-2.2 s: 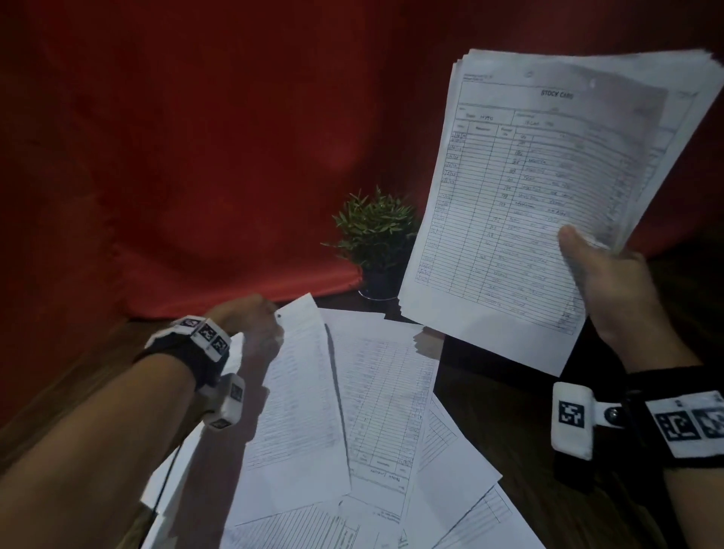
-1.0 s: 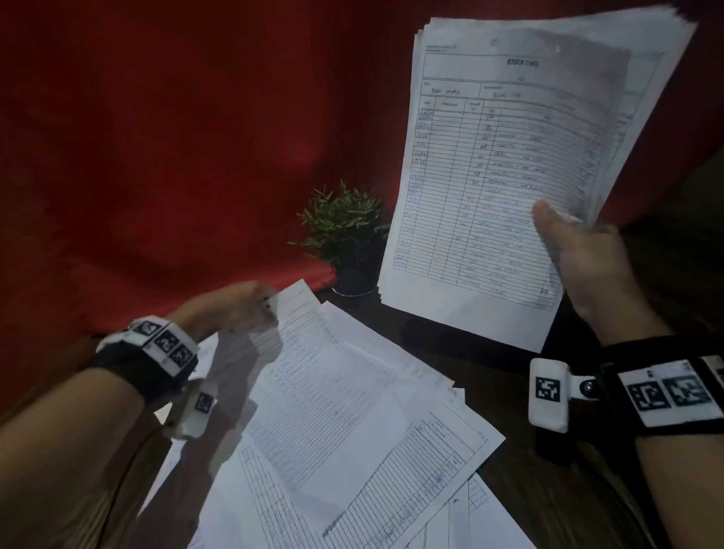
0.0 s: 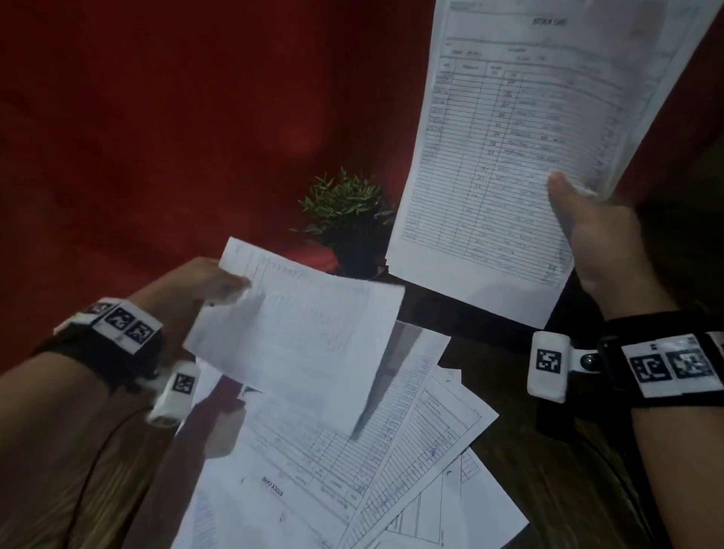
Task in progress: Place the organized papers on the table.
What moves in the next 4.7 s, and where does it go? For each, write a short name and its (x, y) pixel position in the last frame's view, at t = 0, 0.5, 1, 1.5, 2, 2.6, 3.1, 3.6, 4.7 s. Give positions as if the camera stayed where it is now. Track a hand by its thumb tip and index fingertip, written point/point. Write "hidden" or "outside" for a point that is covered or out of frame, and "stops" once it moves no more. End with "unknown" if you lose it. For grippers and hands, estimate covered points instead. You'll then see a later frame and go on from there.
thick stack of stock card forms: (520, 147) (472, 172) (449, 169) (453, 156) (462, 313) (388, 306) (388, 250) (378, 259) (402, 267)
loose stock card sheets: (300, 334) (345, 367) (336, 373) (320, 320) (352, 285) (364, 323) (384, 277) hidden hidden
left hand: (245, 285)/(239, 292) (287, 409)/(255, 389) (272, 408)/(254, 402) (270, 241)/(281, 237) (381, 155)/(399, 158) (372, 207)/(411, 179) (316, 184)/(308, 182) (317, 218)/(301, 209) (318, 333)/(319, 324)
right hand: (554, 172)/(542, 179) (525, 179)/(514, 182) (499, 186)/(492, 191) (488, 176)/(484, 173) (409, 242)/(410, 258) (393, 240)/(389, 242) (447, 235)/(444, 213) (435, 205)/(454, 177) (451, 234)/(453, 242)

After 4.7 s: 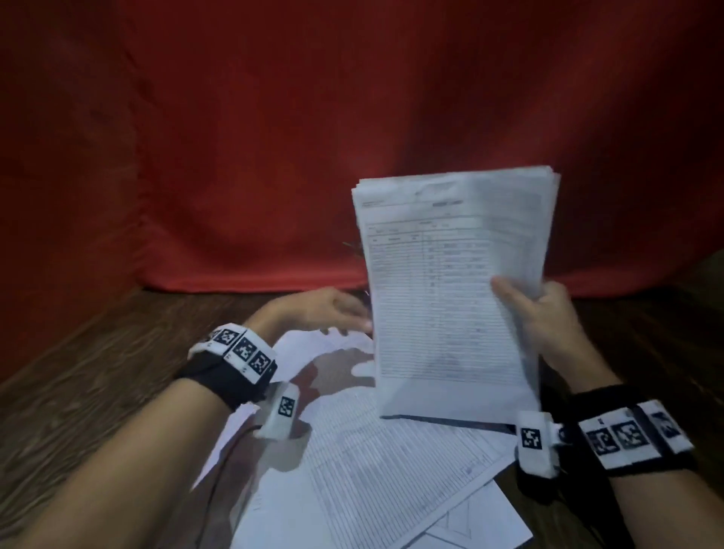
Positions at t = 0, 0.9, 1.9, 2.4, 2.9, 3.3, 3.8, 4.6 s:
thick stack of stock card forms: (455, 294) (593, 211) (594, 221) (584, 215) (594, 248) (440, 272) (428, 299) (436, 290)
single stock card sheet: (390, 470) (362, 399) (388, 483) (389, 465) (403, 322) (420, 271) hidden hidden
left hand: (363, 337)/(360, 330) (323, 355)/(325, 344) (398, 424)/(405, 397) (400, 402)/(406, 387) (366, 280)/(365, 259) (367, 235)/(356, 235) (378, 267)/(345, 245) (380, 326)/(384, 316)
right hand: (505, 276)/(501, 282) (662, 213)/(643, 220) (649, 213)/(635, 220) (632, 227)/(623, 232) (627, 242)/(618, 248) (485, 262)/(473, 264) (492, 270)/(469, 267) (483, 278)/(478, 280)

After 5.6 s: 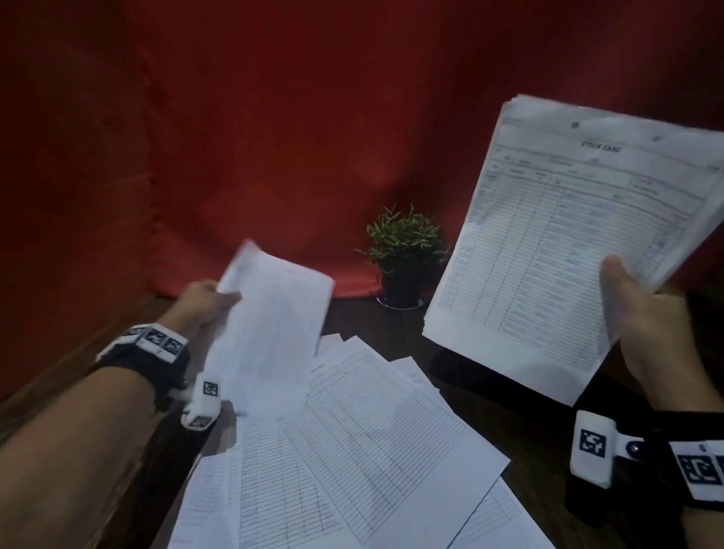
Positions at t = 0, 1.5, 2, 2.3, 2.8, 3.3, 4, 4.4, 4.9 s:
thick stack of stock card forms: (560, 243) (539, 258) (532, 269) (523, 266) (500, 252) (479, 290) (430, 265) (424, 292) (438, 277)
loose stock card sheets: (269, 334) (286, 407) (266, 286) (255, 212) (317, 107) (388, 287) (427, 252) hidden hidden
left hand: (231, 298)/(225, 305) (251, 373)/(230, 365) (245, 242)/(236, 237) (240, 163)/(232, 152) (276, 75)/(274, 46) (342, 192)/(330, 184) (377, 234)/(337, 201) (383, 259)/(366, 246) (384, 258)/(373, 235)
right hand: (609, 255)/(595, 272) (581, 259)/(568, 269) (574, 264)/(568, 271) (567, 260)/(556, 271) (527, 239)/(521, 254) (449, 275)/(437, 274) (473, 272)/(473, 263) (475, 273)/(474, 265) (494, 266)/(508, 248)

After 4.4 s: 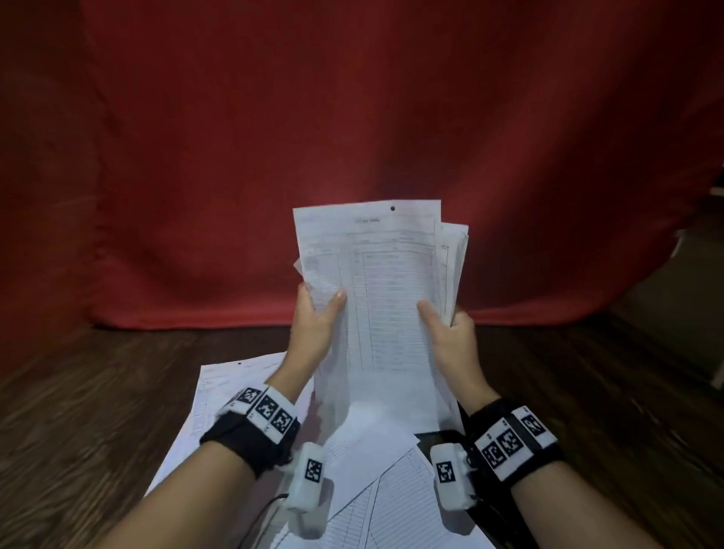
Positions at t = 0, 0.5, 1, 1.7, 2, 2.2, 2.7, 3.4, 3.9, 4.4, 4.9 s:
thick stack of stock card forms: (379, 317) (391, 304) (389, 311) (415, 306) (470, 292) (481, 282) (477, 284) (465, 296) (438, 294) (383, 297) (369, 323)
loose stock card sheets: (351, 458) (351, 458) (351, 458) (351, 458) (311, 428) (299, 429) (240, 456) (251, 450) (286, 367) (358, 316) (362, 335)
left hand: (340, 287)/(325, 275) (342, 286)/(331, 264) (349, 285)/(337, 267) (313, 317)/(305, 314) (256, 378)/(221, 382) (253, 386)/(227, 387) (210, 385)/(211, 374) (211, 373)/(209, 372) (276, 277)/(275, 259) (317, 204)/(299, 205) (327, 244)/(293, 231)
right hand: (423, 300)/(422, 292) (439, 293)/(450, 277) (433, 296)/(446, 279) (445, 302)/(452, 309) (494, 289)/(495, 292) (508, 282)/(508, 289) (509, 283)/(507, 287) (494, 293)/(491, 301) (462, 285)/(462, 294) (424, 283)/(414, 284) (411, 282)/(407, 276)

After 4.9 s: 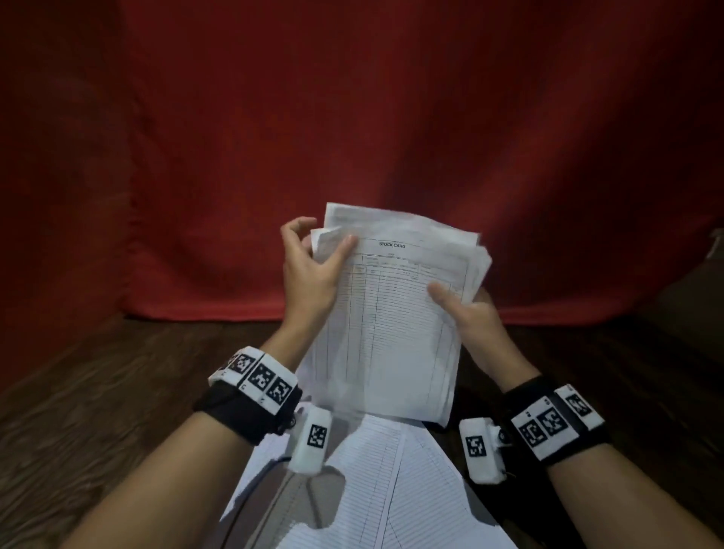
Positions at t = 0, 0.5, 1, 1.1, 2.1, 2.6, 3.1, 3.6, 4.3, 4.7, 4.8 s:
thick stack of stock card forms: (390, 317) (374, 297) (378, 310) (374, 306) (483, 275) (489, 271) (501, 269) (480, 276) (462, 286) (479, 288) (485, 293)
loose stock card sheets: (390, 487) (390, 487) (390, 487) (390, 487) (337, 498) (367, 519) (321, 431) (252, 451) (237, 493) (265, 511) (267, 528)
left hand: (350, 239)/(318, 226) (328, 243)/(324, 247) (339, 260)/(331, 250) (334, 256)/(326, 246) (300, 407)/(291, 397) (338, 431)/(326, 425) (258, 343)/(265, 337) (291, 380)/(308, 384) (287, 510)/(327, 485) (340, 441)/(340, 408) (342, 447)/(348, 408)
right hand: (433, 278)/(428, 272) (421, 256)/(428, 250) (419, 278)/(416, 273) (417, 283)/(413, 275) (519, 283)/(517, 284) (530, 275)/(527, 273) (541, 273)/(538, 274) (515, 284)/(510, 283) (503, 297)/(499, 288) (515, 296)/(510, 285) (521, 299)/(516, 288)

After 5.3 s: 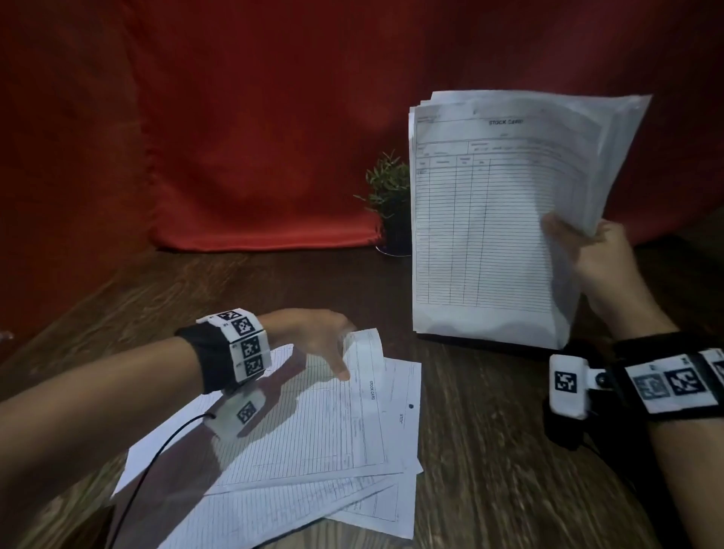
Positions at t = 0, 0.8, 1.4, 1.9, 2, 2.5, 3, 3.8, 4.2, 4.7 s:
thick stack of stock card forms: (506, 217) (545, 228) (436, 245) (425, 241) (429, 236) (435, 230) (436, 223) (433, 238) (430, 241) (414, 250)
loose stock card sheets: (294, 436) (359, 392) (421, 250) (430, 263) (430, 259) hidden hidden hidden hidden hidden
left hand: (344, 375)/(351, 353) (342, 307)/(356, 286) (369, 189)/(366, 178) (363, 186)/(354, 175) (365, 174)/(355, 164) (395, 163)/(374, 157) (393, 169)/(394, 181) (397, 228)/(398, 228) (390, 201)/(343, 152) (346, 190)/(351, 188)
right hand: (547, 215)/(543, 212) (584, 213)/(581, 210) (492, 212)/(479, 211) (536, 185)/(483, 192) (490, 197)/(484, 188) (491, 186)/(507, 171) (496, 181)/(489, 182) (474, 230)/(472, 226) (470, 234)/(463, 241) (516, 224)/(516, 222)

